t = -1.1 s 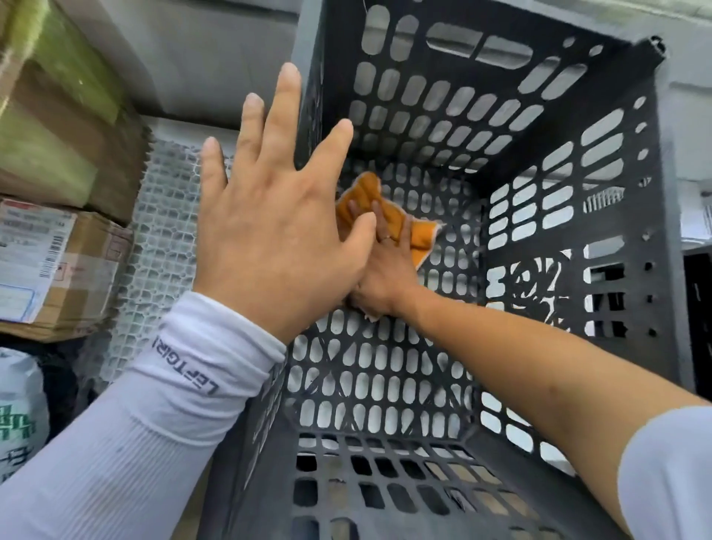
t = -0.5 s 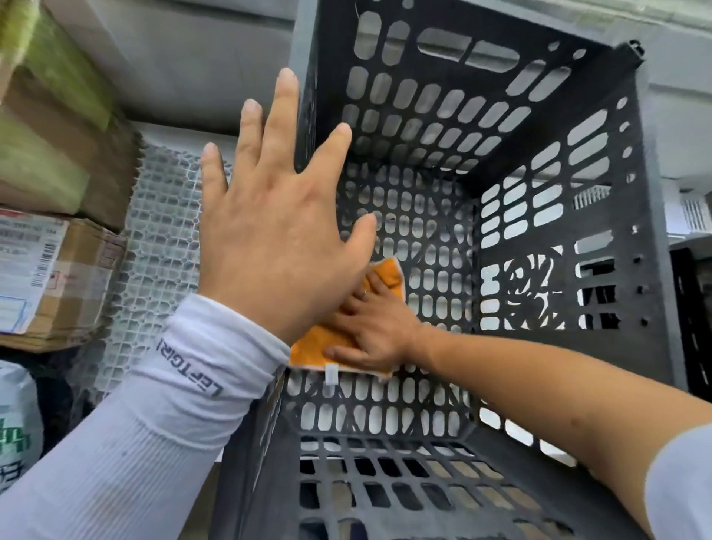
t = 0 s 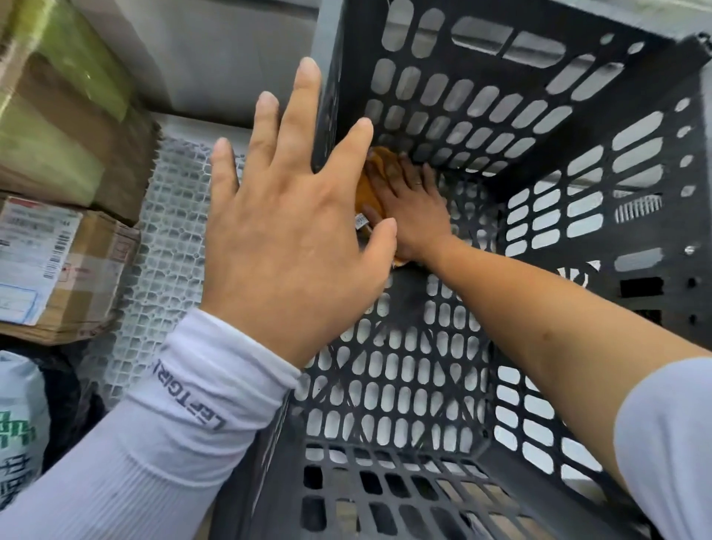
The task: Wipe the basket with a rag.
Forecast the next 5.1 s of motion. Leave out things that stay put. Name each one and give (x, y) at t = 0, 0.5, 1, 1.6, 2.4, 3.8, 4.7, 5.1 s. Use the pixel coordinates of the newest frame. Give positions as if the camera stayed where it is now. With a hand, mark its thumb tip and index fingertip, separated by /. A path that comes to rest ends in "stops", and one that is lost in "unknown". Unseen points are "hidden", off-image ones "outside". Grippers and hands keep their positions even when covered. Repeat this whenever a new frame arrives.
orange rag: (380, 200) (404, 274) (437, 238) (439, 229) (404, 291) (430, 358) outside outside
left hand: (394, 221)/(361, 115) (395, 221)/(365, 113) (398, 217)/(363, 115) (391, 218)/(363, 112) (403, 259)/(414, 145) (227, 245)/(278, 196) unknown
right hand: (364, 205)/(373, 166) (362, 301)/(370, 254) (397, 246)/(421, 213) (407, 230)/(429, 200) (371, 302)/(369, 282) (609, 286)/(568, 303) unknown

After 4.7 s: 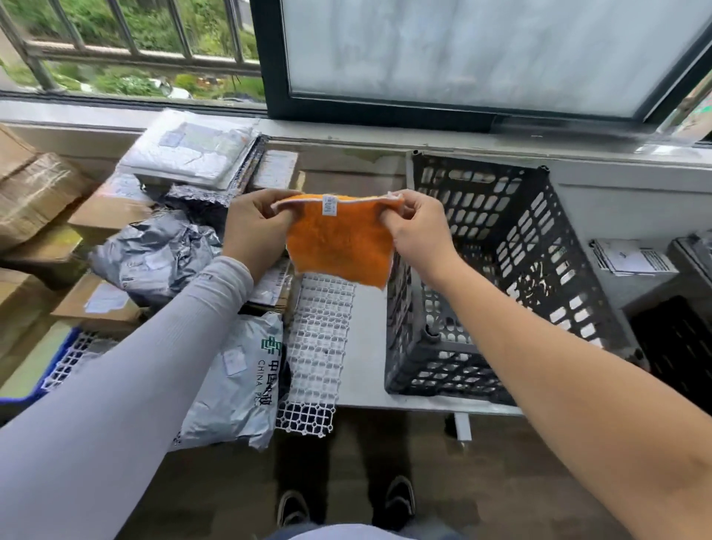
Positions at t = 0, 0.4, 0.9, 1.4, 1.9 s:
orange rag: (340, 238) (323, 314) (334, 340) stops
left hand: (293, 214)/(305, 198) (285, 289)/(295, 282) (310, 307)/(317, 305) (315, 316)/(311, 292) (332, 331)/(326, 303)
right hand: (382, 207)/(377, 217) (358, 277)/(361, 291) (374, 314)/(371, 321) (363, 319)/(371, 297) (338, 334)/(346, 313)

